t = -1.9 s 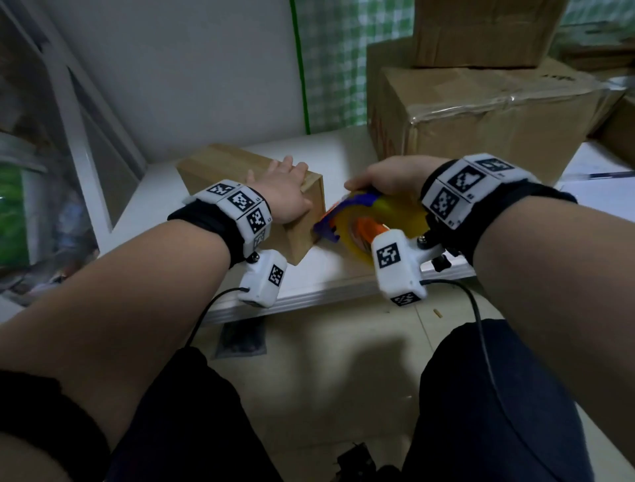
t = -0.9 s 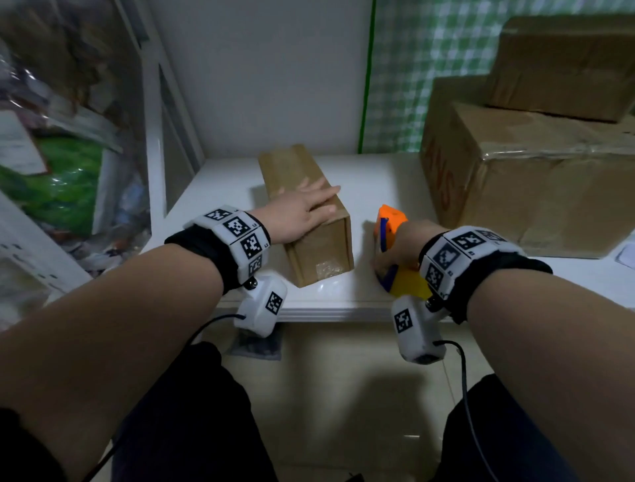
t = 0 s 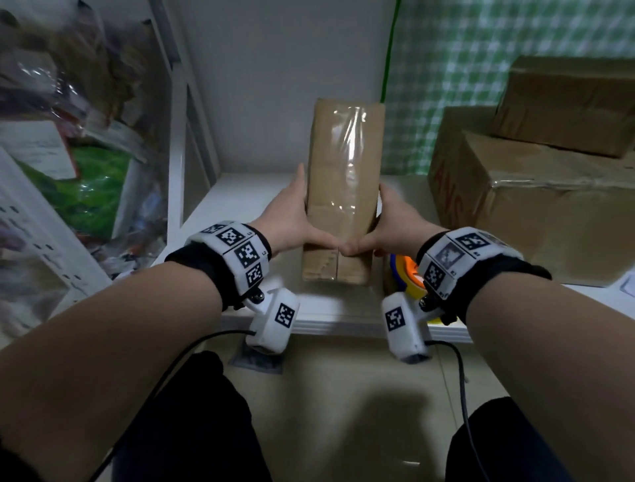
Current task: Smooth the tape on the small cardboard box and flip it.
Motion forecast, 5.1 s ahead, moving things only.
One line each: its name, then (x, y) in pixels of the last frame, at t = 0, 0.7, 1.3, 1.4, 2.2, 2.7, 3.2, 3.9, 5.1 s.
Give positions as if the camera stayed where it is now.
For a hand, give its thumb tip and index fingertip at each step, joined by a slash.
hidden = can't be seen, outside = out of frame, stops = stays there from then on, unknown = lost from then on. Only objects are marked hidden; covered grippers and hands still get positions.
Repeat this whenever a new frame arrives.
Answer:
small long cardboard box: (343, 191) (349, 223) (355, 222) (354, 222) (354, 216) (344, 203) (341, 217) stops
blue and orange tape dispenser with tape roll: (409, 278) (409, 278) (409, 278) (409, 278) (409, 278) (409, 278) (417, 276) (435, 196) (426, 179)
left hand: (349, 249)/(313, 166) (343, 246)/(304, 129) (358, 208)/(328, 125) (359, 200)/(336, 125) (357, 114)/(338, 123) (353, 234)/(337, 187) (347, 236)/(346, 203) (327, 232)/(344, 214) (294, 189)/(295, 185)
right hand: (341, 252)/(366, 183) (349, 248)/(404, 132) (354, 217)/(391, 114) (356, 203)/(385, 121) (359, 127)/(385, 119) (354, 230)/(365, 189) (388, 292)/(415, 268) (446, 122)/(445, 168) (405, 137)/(405, 161)

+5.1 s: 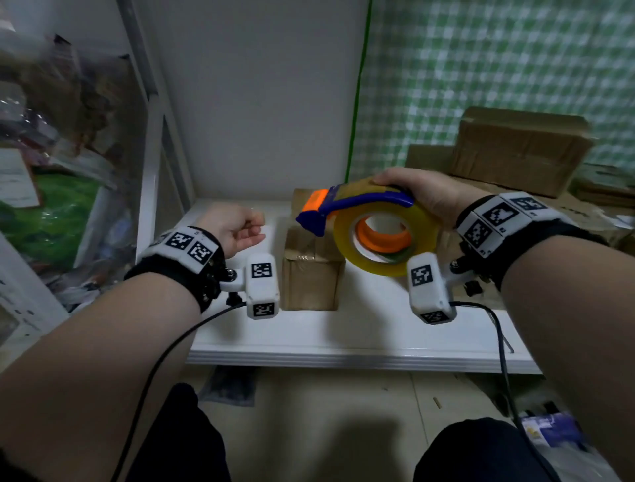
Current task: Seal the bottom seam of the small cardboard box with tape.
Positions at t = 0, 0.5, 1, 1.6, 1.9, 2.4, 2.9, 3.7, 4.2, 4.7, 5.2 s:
small long cardboard box: (314, 254) (314, 254) (314, 254) (314, 254) (314, 254) (314, 254) (309, 249) (311, 246) (310, 236) (312, 242) (310, 242)
blue and orange tape dispenser with tape roll: (375, 227) (385, 245) (382, 252) (373, 266) (363, 268) (355, 273) (355, 276) (355, 278) (309, 273) (343, 291) (396, 314)
left hand: (263, 222)/(264, 219) (270, 238)/(268, 243) (270, 248)/(266, 254) (272, 261)/(272, 270) (274, 260)/(274, 271) (278, 260)/(279, 271) (263, 239)/(286, 252) (295, 275)/(308, 236) (263, 269)/(284, 232) (281, 296)/(291, 235) (279, 292)/(292, 229)
right hand: (364, 180)/(366, 201) (363, 204)/(375, 219) (359, 211)/(375, 225) (371, 211)/(387, 233) (369, 220)/(380, 226) (375, 220)/(393, 243) (371, 225)/(386, 234) (369, 222)/(388, 241) (309, 250)/(322, 268) (327, 248)/(332, 267) (357, 262)/(364, 288)

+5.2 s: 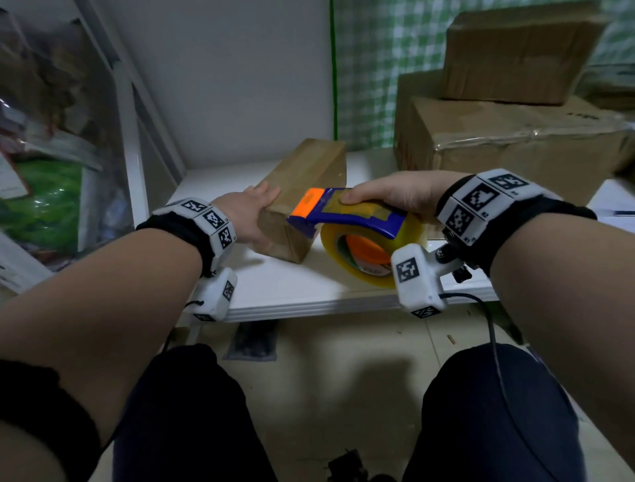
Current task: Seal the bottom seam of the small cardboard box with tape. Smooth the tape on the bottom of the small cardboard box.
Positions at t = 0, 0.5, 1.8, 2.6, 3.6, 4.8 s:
small long cardboard box: (301, 195) (300, 194) (303, 192) (313, 194) (305, 194) (287, 205)
blue and orange tape dispenser with tape roll: (365, 238) (378, 245) (342, 258) (348, 263) (361, 259) (351, 255)
left hand: (272, 247)/(278, 183) (264, 241)/(276, 184) (298, 216)/(276, 216) (303, 222)/(279, 214) (307, 227)/(283, 193) (298, 233)/(305, 200)
right hand: (337, 201)/(350, 228) (348, 212)/(364, 234) (331, 214)/(336, 234) (327, 214)/(340, 233) (341, 213)/(352, 227) (322, 225)/(326, 206)

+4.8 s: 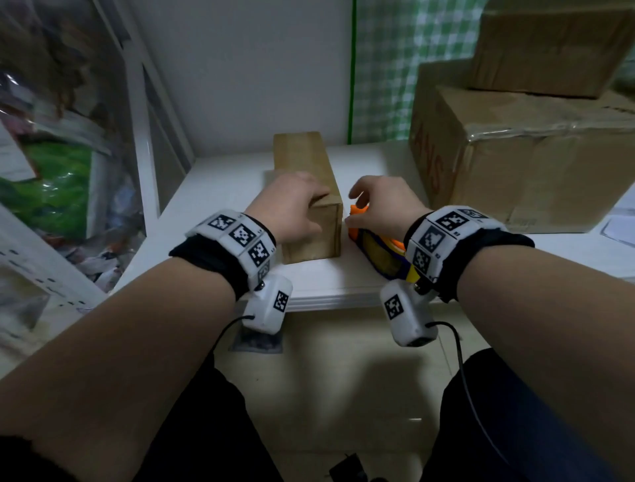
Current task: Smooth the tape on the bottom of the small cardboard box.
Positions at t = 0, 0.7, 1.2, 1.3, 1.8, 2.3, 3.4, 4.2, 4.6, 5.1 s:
left hand: (321, 225)/(328, 190) (331, 203)/(324, 199) (328, 214)/(326, 200) (337, 210)/(328, 195) (329, 220)/(330, 200) (335, 203)/(325, 199) (276, 238)/(292, 192) (286, 220)/(291, 191) (294, 210)/(290, 205) (293, 184)/(287, 206)
right hand: (346, 217)/(349, 197) (345, 209)/(324, 189) (348, 212)/(329, 193) (344, 213)/(329, 195) (344, 216)/(330, 194) (337, 216)/(328, 201) (326, 211)/(337, 200) (283, 204)/(321, 205) (307, 215)/(330, 201) (315, 185)/(345, 208)

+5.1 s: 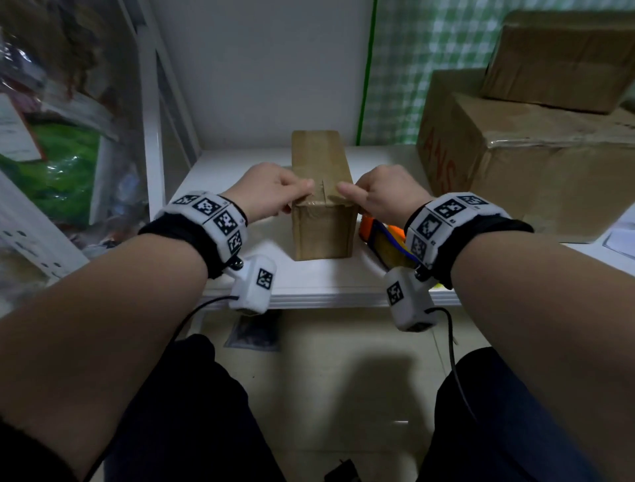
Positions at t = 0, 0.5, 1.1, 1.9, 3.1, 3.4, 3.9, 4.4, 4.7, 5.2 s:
small long cardboard box: (322, 195) (321, 193) (322, 193) (328, 194) (323, 196) (322, 196) (320, 195) (322, 189) (317, 186) (303, 212)
blue and orange tape dispenser with tape roll: (389, 246) (389, 246) (389, 246) (389, 246) (389, 246) (389, 246) (389, 246) (401, 246) (402, 245) (412, 207)
left hand: (313, 179)/(305, 202) (321, 207)/(306, 194) (335, 210)/(306, 193) (361, 205)/(322, 195) (318, 219)/(317, 185) (317, 225)/(318, 185) (324, 224)/(319, 180) (359, 189)/(305, 168) (331, 193)/(300, 189) (239, 182)/(247, 169)
right hand: (335, 182)/(362, 207) (329, 194)/(349, 192) (335, 183)/(349, 198) (350, 180)/(357, 208) (343, 195)/(346, 197) (339, 203)/(345, 189) (363, 212)/(344, 190) (388, 257)/(407, 231) (398, 266)/(417, 246) (398, 189)/(426, 209)

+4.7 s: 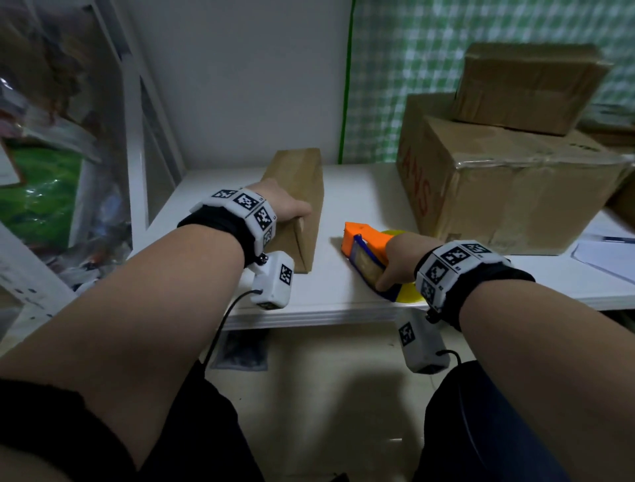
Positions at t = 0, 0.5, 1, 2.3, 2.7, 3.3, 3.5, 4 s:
small long cardboard box: (296, 207) (283, 233) (290, 235) (324, 227) (319, 241) stops
blue and orange tape dispenser with tape roll: (381, 261) (389, 225) (379, 240) (384, 183) (354, 180) (366, 192) (372, 195) (397, 216)
left hand: (311, 213)/(281, 209) (220, 204)/(229, 190) (322, 262)/(314, 203) (310, 245)/(320, 199) (258, 136)/(283, 167) (287, 170)/(291, 163) (286, 173)/(286, 168) (263, 190)/(262, 194)
right hand: (377, 282)/(394, 263) (375, 208)/(401, 227) (370, 227)/(393, 243) (392, 136)/(396, 164) (360, 128)/(360, 154) (368, 140)/(372, 169) (369, 140)/(373, 173) (378, 161)/(394, 183)

